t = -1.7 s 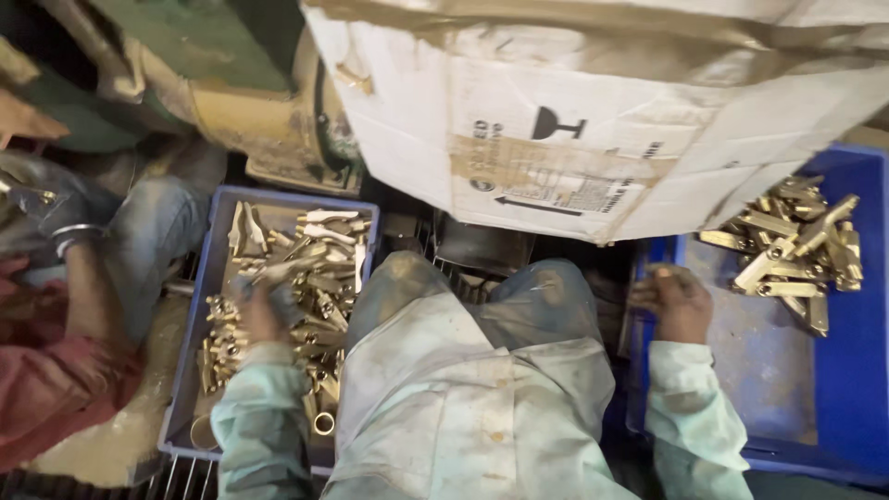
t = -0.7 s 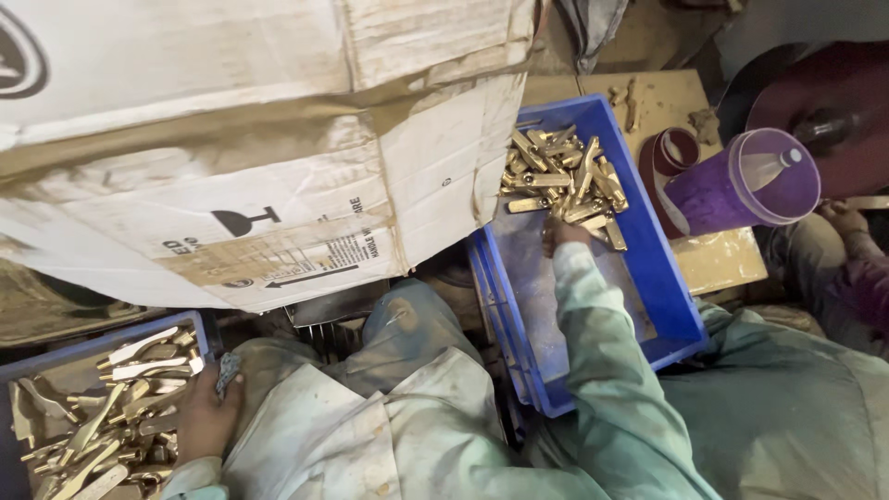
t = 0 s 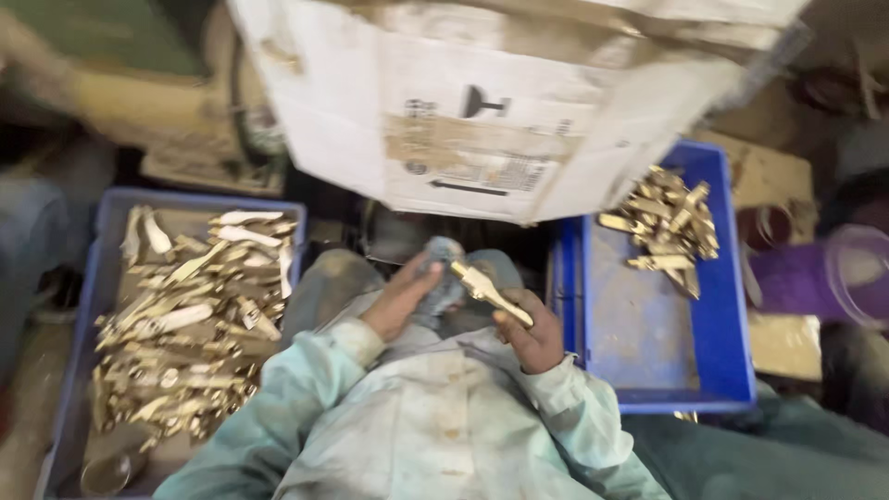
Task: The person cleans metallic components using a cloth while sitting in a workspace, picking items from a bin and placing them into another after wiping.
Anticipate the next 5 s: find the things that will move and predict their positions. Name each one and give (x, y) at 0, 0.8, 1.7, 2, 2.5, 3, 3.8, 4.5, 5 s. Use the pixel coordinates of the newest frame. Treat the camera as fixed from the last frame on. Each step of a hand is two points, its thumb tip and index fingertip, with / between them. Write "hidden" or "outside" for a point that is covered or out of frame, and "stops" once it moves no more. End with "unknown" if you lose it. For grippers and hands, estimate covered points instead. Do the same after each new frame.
blue-grey cloth: (442, 271) (407, 266) (389, 268) (388, 270) (397, 268) (406, 269) stops
brass lever handle: (490, 292) (409, 243) (383, 236) (381, 236) (384, 236) (391, 237) (418, 251) (398, 280) (406, 241)
left hand: (437, 269)/(452, 261) (396, 231)/(415, 248) (376, 236)/(389, 245) (373, 239)/(385, 248) (382, 237)/(394, 244) (390, 234)/(407, 246) (396, 260)/(403, 241) (407, 250)/(419, 239) (393, 226)/(413, 246)
right hand: (499, 314)/(499, 298) (433, 254)/(437, 269) (414, 251)/(416, 265) (411, 250)/(415, 261) (418, 254)/(422, 264) (427, 253)/(426, 268) (472, 278)/(472, 257) (480, 282)/(457, 315) (433, 253)/(434, 267)

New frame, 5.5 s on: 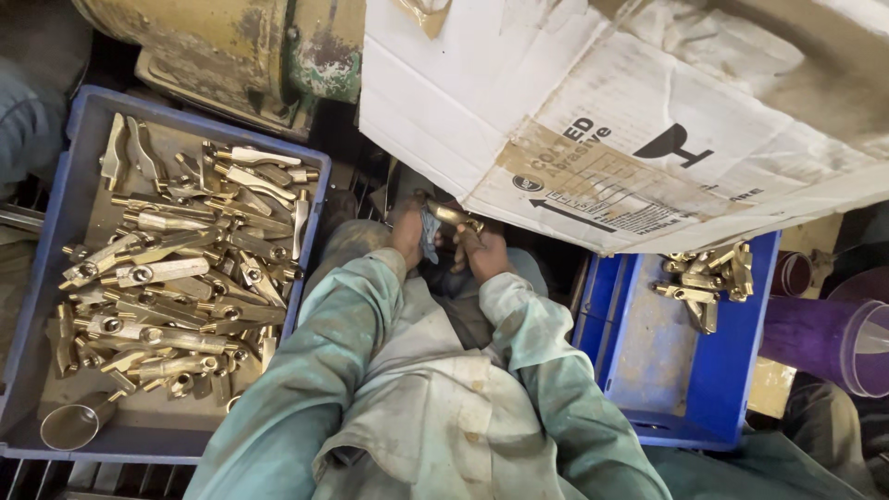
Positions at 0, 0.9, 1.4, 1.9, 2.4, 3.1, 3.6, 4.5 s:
blue-grey cloth: (429, 236) (413, 233) (431, 237) (436, 243) (453, 247) (429, 309) (171, 289) (348, 275)
brass lever handle: (453, 217) (434, 213) (452, 221) (460, 226) (500, 245) (497, 308) hidden hidden
left hand: (420, 192)/(436, 209) (399, 196)/(414, 207) (420, 199)/(432, 213) (423, 199)/(441, 213) (441, 217)/(460, 221) (434, 311)/(437, 275) (190, 277)/(159, 253) (337, 256)/(353, 248)
right hand: (461, 226)/(457, 241) (444, 220)/(446, 233) (459, 229)/(456, 243) (466, 232)/(459, 251) (512, 270)/(507, 269) (527, 330)/(519, 292) (595, 288)/(589, 281) (676, 275)/(673, 273)

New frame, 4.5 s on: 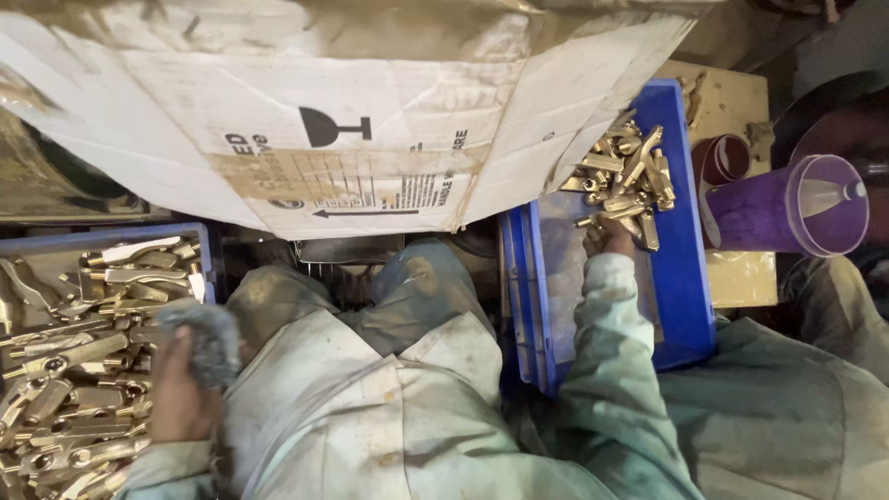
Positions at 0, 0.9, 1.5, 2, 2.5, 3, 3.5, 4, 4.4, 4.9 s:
blue-grey cloth: (206, 342) (322, 276) (346, 251) (340, 252) (330, 256) (336, 253) (349, 254) (353, 248) (318, 288) (315, 290)
brass lever handle: (613, 214) (367, 296) (362, 234) (352, 230) (333, 232) (339, 232) (355, 233) (362, 227) (357, 291) (361, 306)
left hand: (185, 327)/(203, 312) (306, 260)/(328, 247) (320, 212)/(347, 228) (314, 218)/(333, 225) (301, 225)/(320, 230) (307, 227)/(327, 228) (323, 219)/(343, 226) (322, 208)/(359, 224) (301, 287)/(308, 257) (307, 283)/(317, 249)
right hand: (605, 205)/(603, 204) (394, 315)/(393, 311) (372, 241)/(378, 254) (368, 235)/(372, 253) (346, 237)/(352, 253) (354, 240)/(358, 249) (371, 239)/(371, 253) (368, 237)/(373, 253) (393, 309)/(388, 278) (412, 265)/(399, 322)

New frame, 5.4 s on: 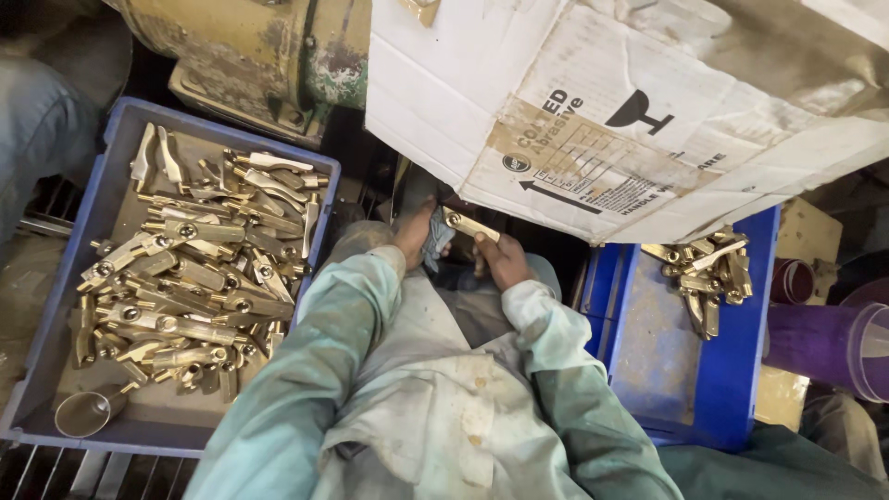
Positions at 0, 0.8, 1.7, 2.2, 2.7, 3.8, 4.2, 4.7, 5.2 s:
blue-grey cloth: (438, 239) (418, 233) (428, 237) (436, 241) (449, 244) (205, 274) (216, 269) (351, 262) (352, 252)
brass lever handle: (471, 226) (442, 215) (448, 220) (460, 224) (485, 231) (232, 240) (236, 251) (241, 265) (241, 265)
brass lever handle: hidden hidden hidden hidden hidden hidden hidden (682, 309) (646, 310)
left hand: (432, 198)/(450, 219) (408, 196)/(421, 206) (415, 201)/(428, 212) (425, 201)/(444, 215) (435, 203)/(453, 211) (194, 256)/(187, 248) (204, 264)/(198, 252) (361, 268)/(356, 242) (363, 267)/(354, 233)
right hand: (477, 235)/(476, 251) (450, 223)/(450, 236) (455, 227)/(456, 238) (468, 230)/(465, 247) (495, 243)/(493, 248) (572, 268)/(565, 262) (642, 299)/(637, 298) (667, 313)/(687, 320) (654, 315)/(647, 317)

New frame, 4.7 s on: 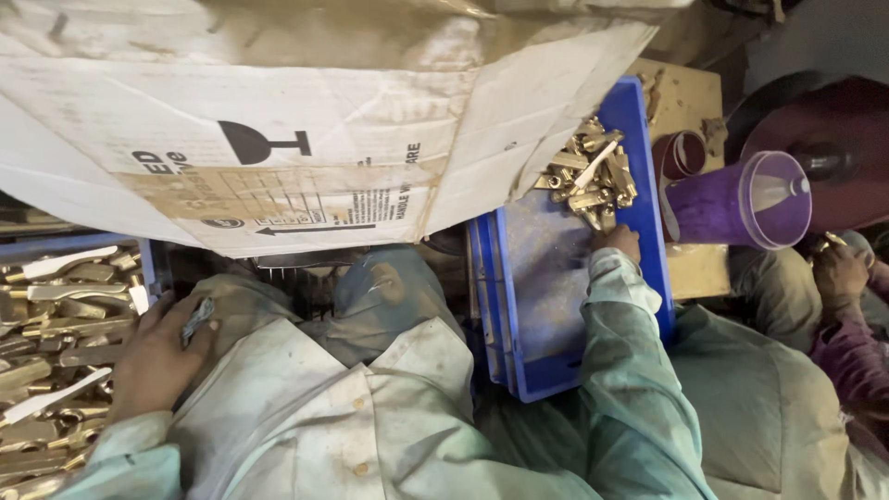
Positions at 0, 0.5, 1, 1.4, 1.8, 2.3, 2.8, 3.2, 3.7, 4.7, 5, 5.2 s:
blue-grey cloth: (197, 319) (191, 311) (320, 288) (288, 286) (303, 259) (314, 245) (301, 246) (294, 246) (300, 237) (321, 240) (317, 236) (293, 254)
brass lever handle: (606, 222) (561, 242) (436, 290) (344, 285) (331, 236) (331, 219) (313, 220) (303, 220) (319, 208) (336, 216) (330, 217) (325, 233)
left hand: (211, 323)/(197, 295) (209, 323)/(187, 288) (312, 289)/(328, 261) (275, 257)/(302, 255) (281, 216)/(310, 229) (287, 207)/(314, 216) (272, 213)/(290, 217) (266, 214)/(290, 223) (262, 203)/(292, 210) (287, 199)/(324, 215) (280, 198)/(321, 214) (262, 230)/(290, 225)
right hand: (592, 231)/(615, 231) (570, 245)/(564, 248) (467, 327)/(451, 325) (379, 311)/(380, 311) (351, 252)/(358, 265) (345, 233)/(344, 245) (322, 228)/(326, 246) (312, 228)/(312, 236) (336, 210)/(338, 219) (347, 224)/(349, 241) (335, 229)/(339, 247) (355, 261)/(355, 261)

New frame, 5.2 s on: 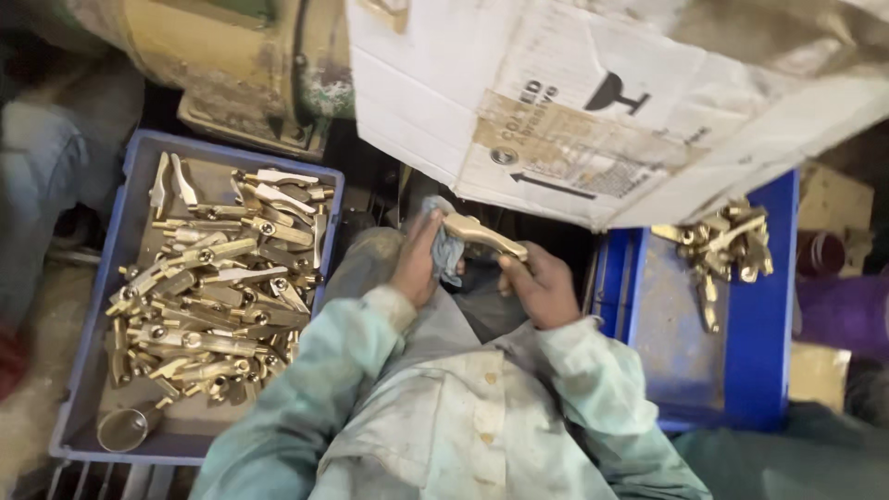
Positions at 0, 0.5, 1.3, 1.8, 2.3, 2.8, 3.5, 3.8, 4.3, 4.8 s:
blue-grey cloth: (446, 246) (438, 275) (440, 253) (435, 248) (427, 246) (421, 248) (440, 249) (444, 251) (447, 251) (436, 285)
brass lever handle: (482, 235) (497, 285) (475, 243) (461, 231) (451, 229) (440, 227) (461, 232) (466, 234) (486, 239) (490, 278)
left hand: (432, 219)/(449, 222) (434, 268)/(452, 251) (436, 211)/(454, 231) (424, 211)/(438, 224) (415, 213)/(430, 225) (408, 216)/(423, 224) (428, 213)/(442, 226) (429, 211)/(448, 226) (435, 223)/(450, 221) (433, 278)/(441, 257)
right hand: (505, 262)/(501, 263) (533, 312)/(523, 279) (484, 256)/(483, 267) (468, 240)/(465, 253) (455, 239)/(456, 248) (446, 232)/(449, 245) (467, 236)/(465, 253) (472, 238)/(469, 255) (500, 260)/(498, 262) (522, 294)/(514, 270)

